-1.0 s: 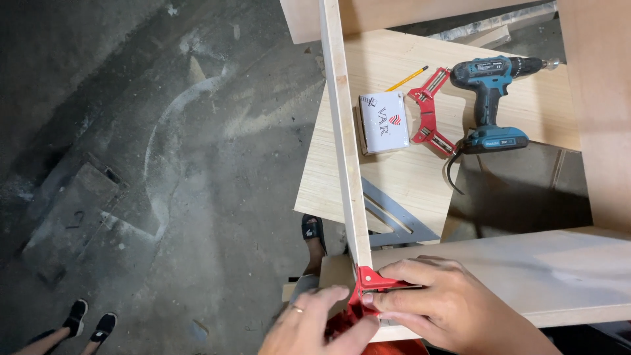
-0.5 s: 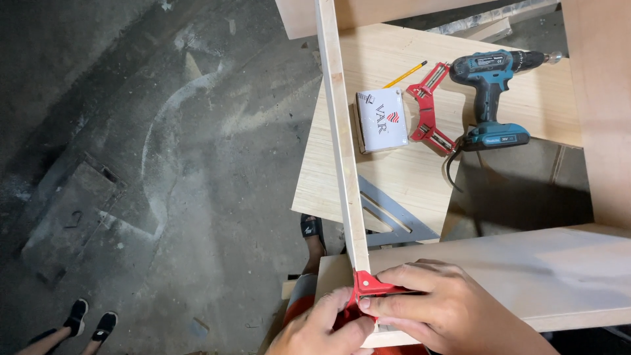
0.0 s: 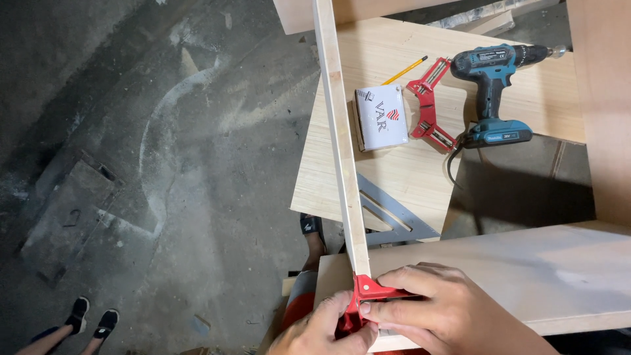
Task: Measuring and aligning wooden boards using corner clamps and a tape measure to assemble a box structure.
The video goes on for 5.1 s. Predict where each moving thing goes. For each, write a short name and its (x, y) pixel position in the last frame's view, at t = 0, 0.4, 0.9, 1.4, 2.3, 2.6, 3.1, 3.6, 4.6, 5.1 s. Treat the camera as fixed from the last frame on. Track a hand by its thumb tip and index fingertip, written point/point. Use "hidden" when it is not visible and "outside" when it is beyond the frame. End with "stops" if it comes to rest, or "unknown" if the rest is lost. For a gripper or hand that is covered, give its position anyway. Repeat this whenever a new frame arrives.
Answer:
left hand: (373, 326)/(357, 293) (372, 326)/(357, 293) (374, 322)/(362, 291) (375, 322)/(370, 297) (381, 326)/(368, 303) (385, 324)/(365, 300) (374, 331)/(357, 297) (377, 330)/(363, 307) (373, 327)/(344, 301) (372, 318)/(347, 300)
right hand: (386, 315)/(362, 313) (387, 315)/(364, 315) (390, 314)/(366, 315) (399, 321)/(368, 309) (405, 338)/(395, 322) (382, 340)/(383, 329) (395, 339)/(382, 328) (461, 351)/(456, 320) (412, 314)/(363, 289) (397, 320)/(360, 289)

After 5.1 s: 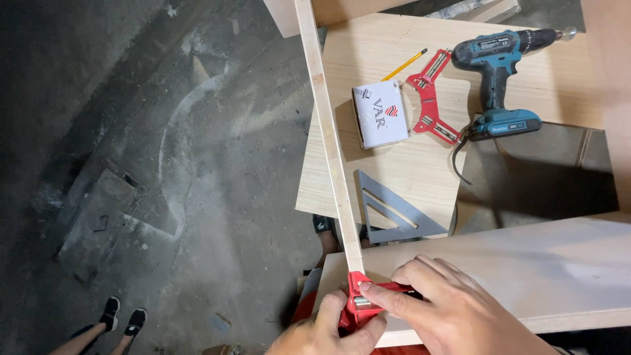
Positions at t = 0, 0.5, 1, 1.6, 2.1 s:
left hand: (376, 317)/(350, 298) (368, 336)/(379, 311) (373, 323)/(364, 309) (372, 313)/(371, 301) (371, 327)/(381, 308)
right hand: (396, 318)/(357, 287) (406, 314)/(360, 288) (383, 338)/(358, 288) (384, 338)/(361, 291) (442, 318)/(420, 256)

